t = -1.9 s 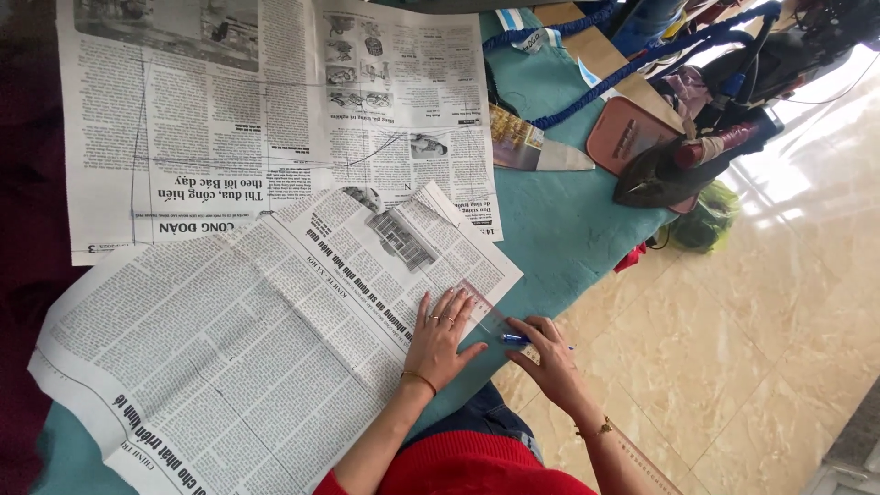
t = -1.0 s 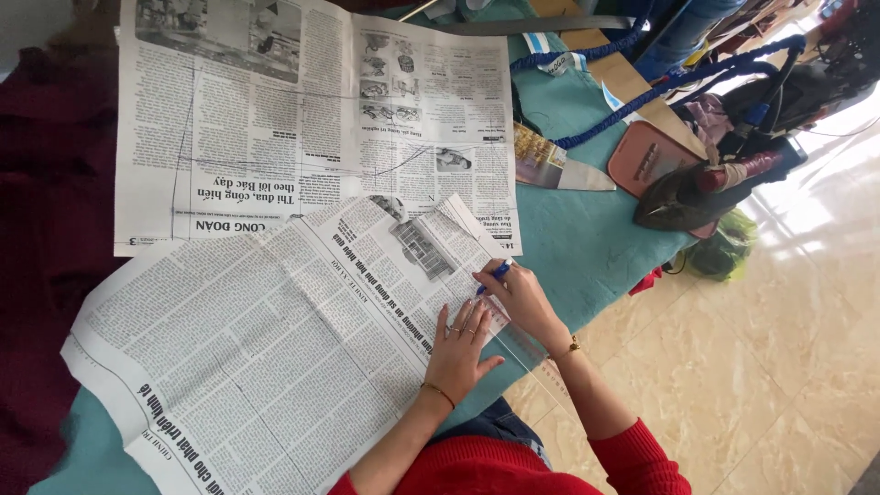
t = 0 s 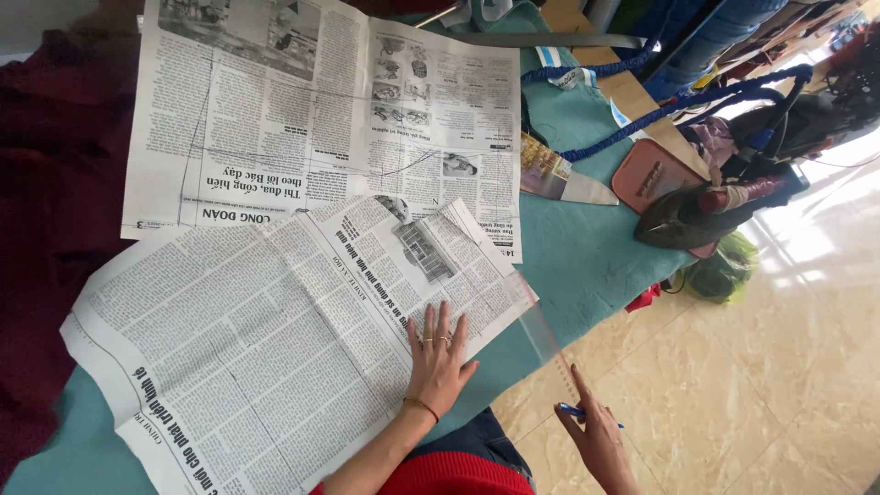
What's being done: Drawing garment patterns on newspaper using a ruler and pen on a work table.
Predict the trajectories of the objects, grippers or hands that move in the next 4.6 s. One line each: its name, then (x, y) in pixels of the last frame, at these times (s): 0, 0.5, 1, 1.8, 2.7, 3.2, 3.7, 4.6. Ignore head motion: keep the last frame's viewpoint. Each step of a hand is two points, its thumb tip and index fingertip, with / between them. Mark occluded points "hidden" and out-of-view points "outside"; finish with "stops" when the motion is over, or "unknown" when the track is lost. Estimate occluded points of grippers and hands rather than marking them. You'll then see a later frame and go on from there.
clear ruler with red markings: (575, 396) (547, 381) (550, 381) (547, 389) (541, 381) (543, 382) (539, 379) (541, 367)
blue ballpoint pen: (586, 415) (558, 394) (561, 392) (531, 370) (547, 371) (544, 370) (544, 337) (474, 286)
left hand: (478, 361)/(469, 318) (455, 382)/(470, 344) (472, 355)/(479, 329) (463, 338)/(448, 307) (458, 320)/(432, 281) (459, 319)/(433, 280) (475, 325)/(434, 286) (474, 325)/(434, 289)
right hand: (559, 409)/(575, 365) (534, 392)/(545, 347) (534, 389)/(546, 345) (495, 372)/(497, 334) (512, 374)/(512, 345) (513, 372)/(512, 345) (540, 332)/(532, 330) (464, 286)/(464, 285)

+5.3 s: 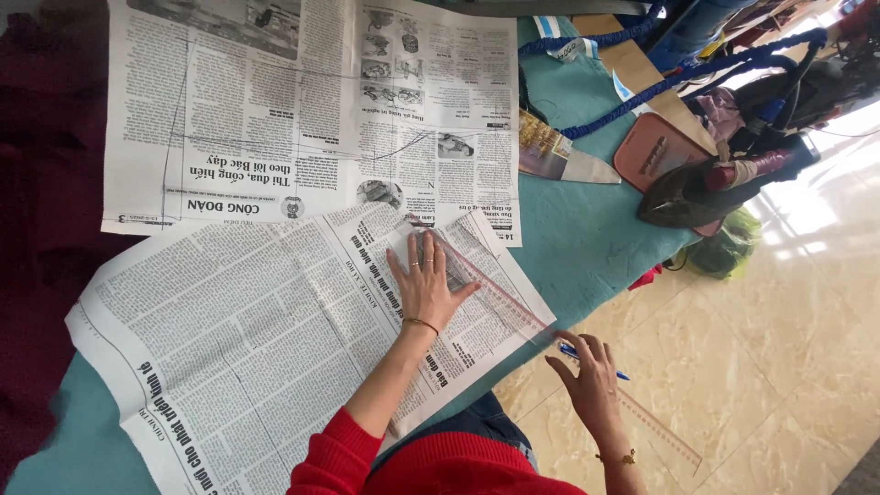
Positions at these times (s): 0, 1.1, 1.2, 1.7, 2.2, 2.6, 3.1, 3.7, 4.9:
clear ruler with red markings: (550, 342) (553, 333) (554, 333) (552, 331) (554, 333) (556, 338) (557, 339) (552, 332) (504, 369)
blue ballpoint pen: (593, 362) (599, 357) (599, 356) (599, 354) (592, 345) (476, 294) (493, 308) (631, 372) (579, 446)
left hand: (480, 284)/(438, 240) (431, 263)/(442, 235) (431, 263)/(442, 235) (432, 262)/(442, 235) (441, 253)/(442, 236) (451, 259)/(441, 236) (452, 254)/(436, 234) (455, 274)/(443, 239) (459, 306)/(451, 267)
right hand: (550, 359)/(558, 333) (556, 352)/(564, 330) (556, 352)/(563, 329) (555, 351)/(563, 329) (573, 337)/(568, 322) (480, 310)/(474, 298) (490, 323)/(487, 309) (582, 346)/(585, 335) (559, 427)/(556, 438)

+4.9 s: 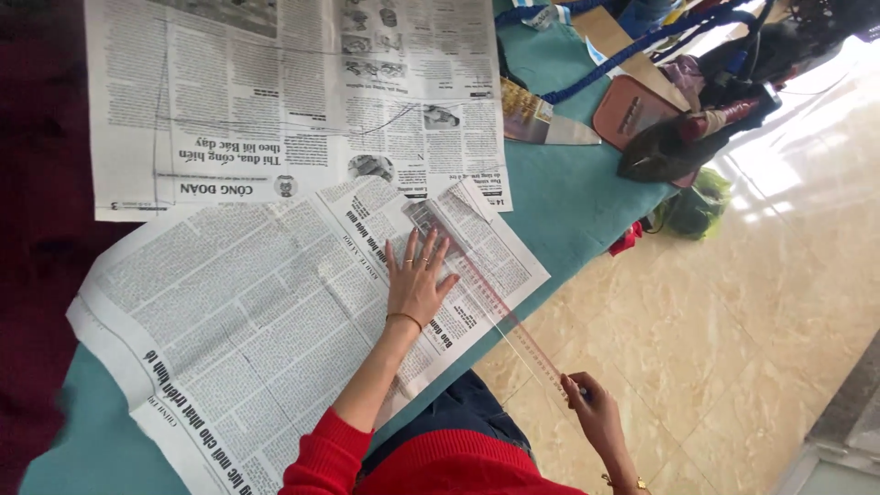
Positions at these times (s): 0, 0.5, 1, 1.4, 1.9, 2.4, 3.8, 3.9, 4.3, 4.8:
clear ruler with red markings: (507, 329) (506, 322) (504, 321) (506, 319) (506, 317) (505, 316) (495, 312) (494, 309) (492, 298) (494, 307)
blue ballpoint pen: (583, 393) (539, 334) (540, 329) (537, 330) (535, 327) (533, 328) (440, 202) (445, 195) (486, 202) (563, 376)
right hand: (563, 379)/(561, 390) (516, 326)/(517, 335) (514, 327)/(522, 336) (511, 323)/(516, 334) (515, 321)/(520, 333) (513, 318)/(519, 333) (432, 195)/(435, 198) (437, 191)/(441, 194) (474, 191)/(484, 202) (546, 364)/(543, 374)

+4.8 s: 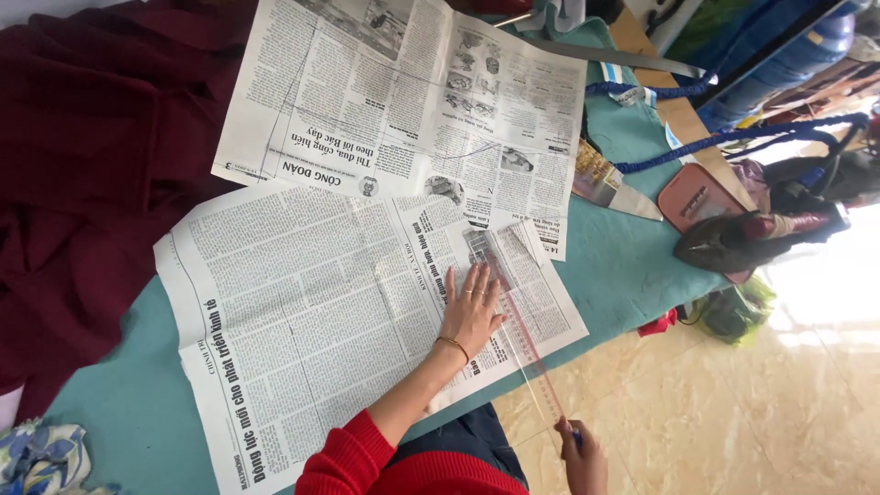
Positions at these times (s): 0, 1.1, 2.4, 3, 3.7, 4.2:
clear ruler with red markings: (525, 349) (405, 408) (408, 387) (402, 406) stops
blue ballpoint pen: (577, 437) (447, 457) (457, 438) (449, 455) stops
left hand: (508, 317)/(498, 277) (376, 333)/(368, 296) (365, 334)/(358, 295) (371, 331)/(363, 292) stops
right hand: (562, 421)/(556, 430) (430, 439)/(424, 450) (440, 424)/(438, 443) (430, 442)/(428, 457) (429, 443)/(429, 458) (429, 437)/(429, 450)

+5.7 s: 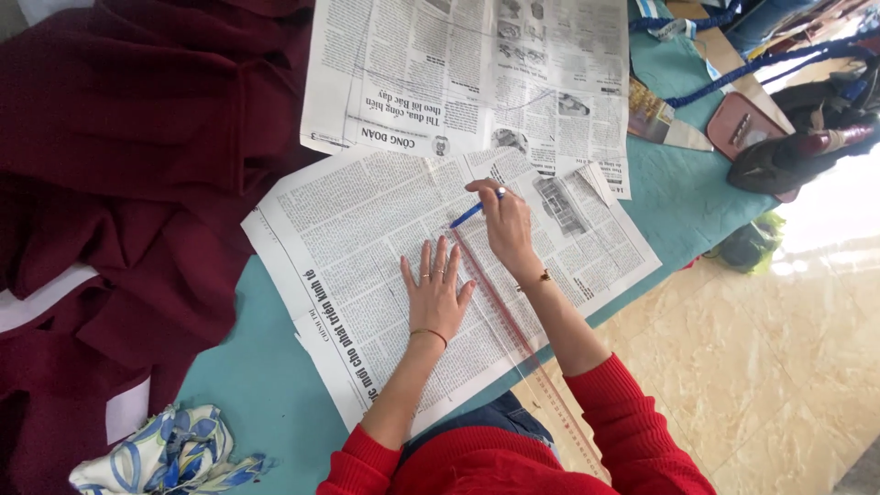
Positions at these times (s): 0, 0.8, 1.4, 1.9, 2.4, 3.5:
clear ruler with red markings: (521, 357) (513, 343) (509, 319) (416, 302) outside (333, 364)
blue ballpoint pen: (476, 209) (497, 224) (565, 390) (528, 322) (502, 300) (474, 316)
left hand: (473, 283)/(457, 247) (473, 283)/(457, 248) (478, 280)/(447, 245) (435, 322)/(460, 325) outside/(321, 491) (400, 432)/(420, 426)
right hand: (480, 186)/(465, 189) (487, 211)/(492, 219) (547, 379)/(542, 387) (508, 320)/(494, 315) (490, 363)/(468, 340) (463, 335)/(455, 324)

